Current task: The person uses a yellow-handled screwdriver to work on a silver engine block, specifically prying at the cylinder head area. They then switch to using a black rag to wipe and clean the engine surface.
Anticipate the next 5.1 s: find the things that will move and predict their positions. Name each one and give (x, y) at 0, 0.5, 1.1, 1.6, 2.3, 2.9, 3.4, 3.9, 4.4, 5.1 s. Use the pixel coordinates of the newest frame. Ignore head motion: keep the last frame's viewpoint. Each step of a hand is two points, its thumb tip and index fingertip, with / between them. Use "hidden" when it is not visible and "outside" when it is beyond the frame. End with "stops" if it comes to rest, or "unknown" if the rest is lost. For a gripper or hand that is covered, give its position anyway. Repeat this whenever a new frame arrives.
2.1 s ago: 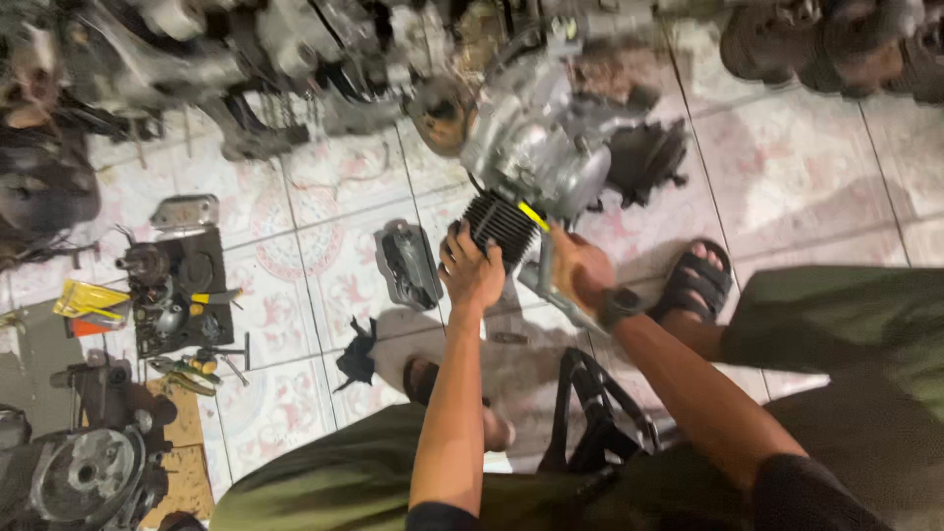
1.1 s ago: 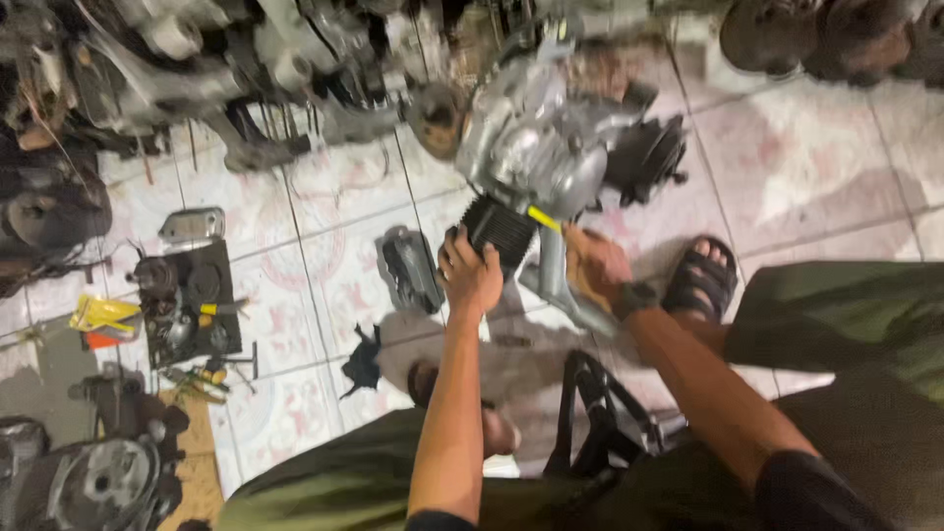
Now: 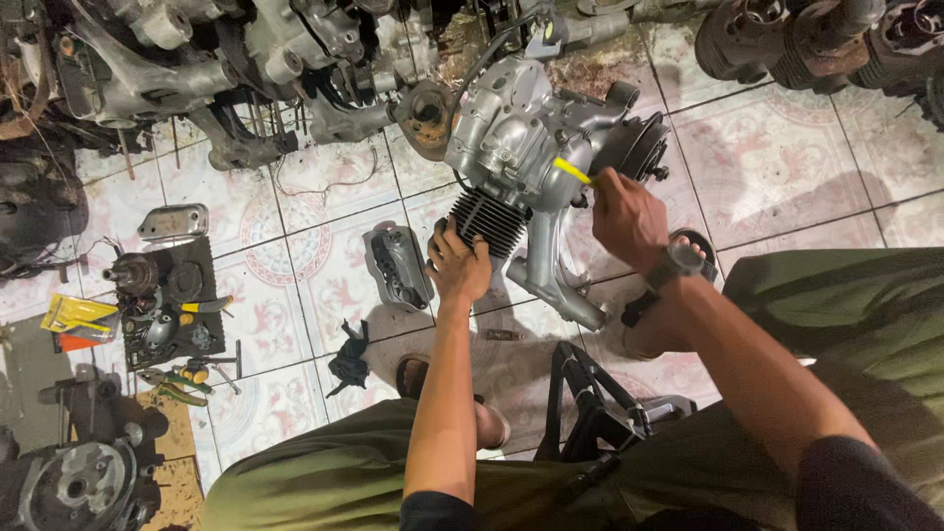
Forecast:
yellow-handled tool: (577, 173) (565, 160) (554, 173) (564, 169) (557, 173) (543, 172) (550, 172) (561, 195) (550, 200) (551, 206)
right hand: (599, 191)/(598, 192) (575, 153)/(581, 148) (580, 156)/(569, 142) (588, 167)/(581, 153) (577, 174)/(577, 162) (560, 163)/(564, 153) (571, 164)/(579, 156) (573, 208)/(586, 203) (565, 215)/(576, 217) (554, 220)/(568, 207)

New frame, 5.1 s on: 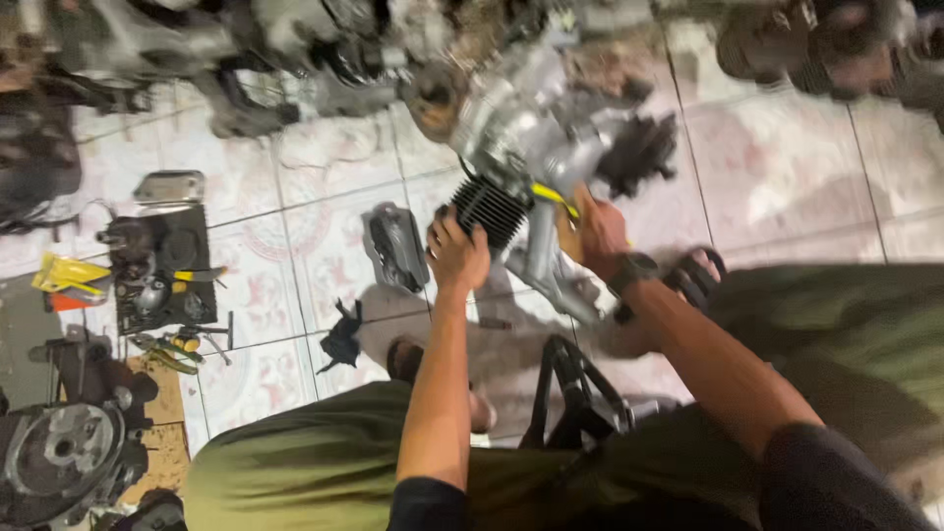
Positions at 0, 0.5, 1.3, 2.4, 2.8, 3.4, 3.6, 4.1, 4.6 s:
yellow-handled tool: (555, 198) (544, 213) (544, 199) (545, 192) (546, 191) (544, 212) (546, 227) (550, 222) (541, 198)
silver engine block with finned cylinder: (531, 139) (534, 139) (533, 134) (528, 118) (528, 114) (537, 143) (539, 163) (538, 146) (531, 113)
left hand: (476, 229)/(452, 209) (481, 230)/(450, 203) (484, 220)/(450, 203) (481, 205)/(449, 189) (480, 206)/(446, 183) (485, 230)/(451, 211) (486, 235)/(453, 224) (484, 232)/(452, 212) (478, 210)/(447, 192)
right hand: (557, 212)/(573, 200) (549, 225)/(547, 238) (551, 213)/(549, 223) (552, 202)/(554, 211) (552, 202)/(554, 198) (549, 221)/(550, 228) (551, 239)/(552, 247) (557, 229)/(555, 238) (546, 207)/(548, 211)

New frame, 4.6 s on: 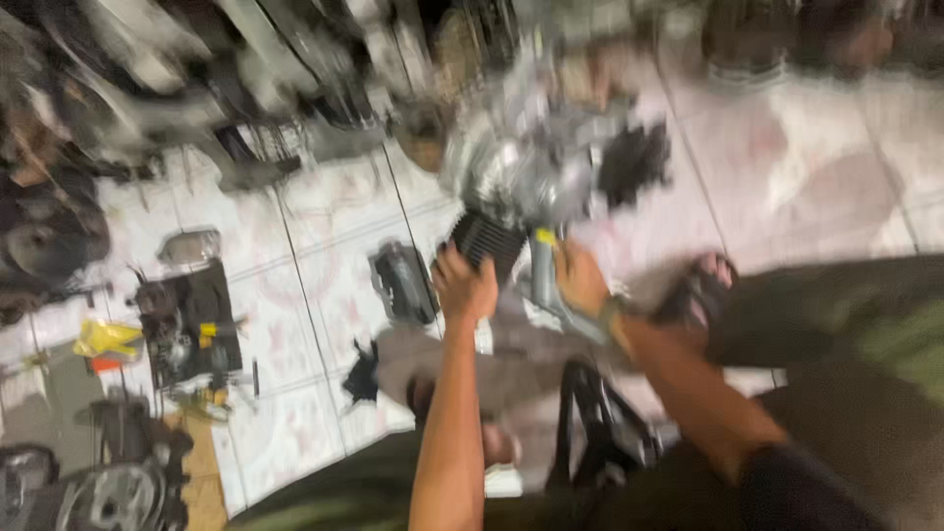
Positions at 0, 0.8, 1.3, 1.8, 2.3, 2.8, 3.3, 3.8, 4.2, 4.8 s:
yellow-handled tool: (547, 237) (552, 236) (550, 246) (552, 229) (550, 236) (540, 244) (534, 227) (530, 226) (530, 227) (539, 228)
silver engine block with finned cylinder: (527, 162) (531, 167) (528, 177) (530, 187) (524, 189) (533, 183) (528, 182) (525, 184) (525, 182) (522, 175)
left hand: (484, 259)/(453, 242) (492, 278)/(460, 257) (492, 268)/(459, 250) (492, 272)/(457, 251) (497, 275)/(458, 251) (495, 274)/(457, 251) stops
right hand: (552, 246)/(555, 249) (559, 260)/(558, 267) (556, 259)/(561, 250) (556, 242)/(575, 253) (556, 249)/(571, 257) (556, 253)/(558, 256) (547, 245)/(553, 244) (538, 248)/(554, 249) (542, 245)/(552, 235) (561, 246)/(550, 220)

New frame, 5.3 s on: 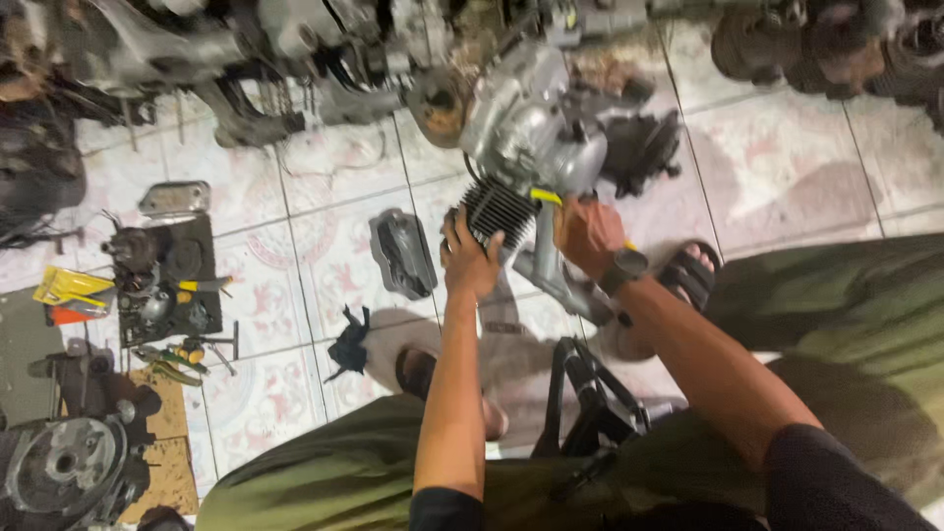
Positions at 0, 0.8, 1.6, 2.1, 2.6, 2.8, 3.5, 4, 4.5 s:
yellow-handled tool: (550, 196) (548, 198) (580, 190) (558, 165) (550, 178) (546, 170) (594, 143) (550, 185) (549, 179)
right hand: (556, 207)/(567, 211) (557, 216)/(569, 204) (587, 208)/(599, 215) (576, 176)/(581, 177) (567, 189)/(571, 186) (571, 180)/(574, 176) (611, 148)/(599, 143) (548, 208)/(553, 206) (549, 203)/(554, 201)

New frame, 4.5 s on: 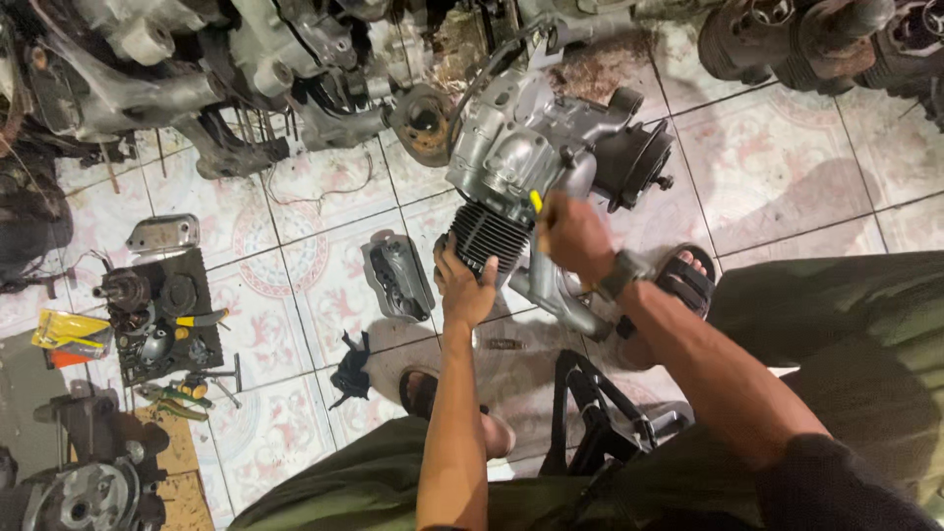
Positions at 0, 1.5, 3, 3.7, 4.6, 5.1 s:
yellow-handled tool: (538, 204) (496, 313) (514, 322) stops
black rag: (351, 370) (351, 370) (589, 223) (549, 177) (558, 190) (548, 201)
left hand: (494, 259)/(454, 236) (421, 341)/(415, 340) (472, 250)/(469, 246) (505, 257)/(449, 229) stops
right hand: (539, 226)/(545, 224) (518, 343)/(509, 335) (583, 233)/(596, 201) (547, 195)/(553, 204) (556, 193)/(557, 183) (552, 208)/(553, 212)

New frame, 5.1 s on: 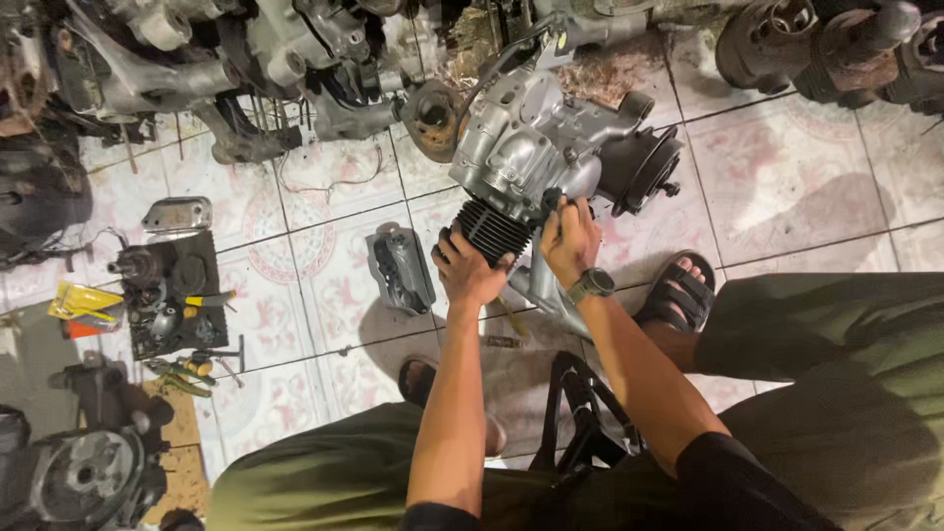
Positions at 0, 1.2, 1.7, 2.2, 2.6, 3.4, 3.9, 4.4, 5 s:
black rag: (555, 202) (551, 222) (551, 251) (539, 243) (531, 241) (526, 257) (508, 217) (527, 227) (532, 224)
silver engine block with finned cylinder: (531, 164) (535, 163) (534, 190) (535, 161) stops
left hand: (511, 254)/(454, 225) (509, 247)/(457, 218) (512, 268)/(462, 238) (514, 255)/(471, 220) (504, 247)/(504, 247) (503, 249)/(512, 246) (495, 238)/(488, 229) (513, 244)/(476, 212) (515, 244)/(476, 208)
right hand: (556, 210)/(557, 213) (551, 222)/(559, 223) (551, 250)/(563, 240) (546, 247)/(551, 235) (542, 237)/(550, 234) (560, 260)/(558, 264) (530, 237)/(519, 211) (529, 226)/(512, 197) (526, 239)/(529, 220)

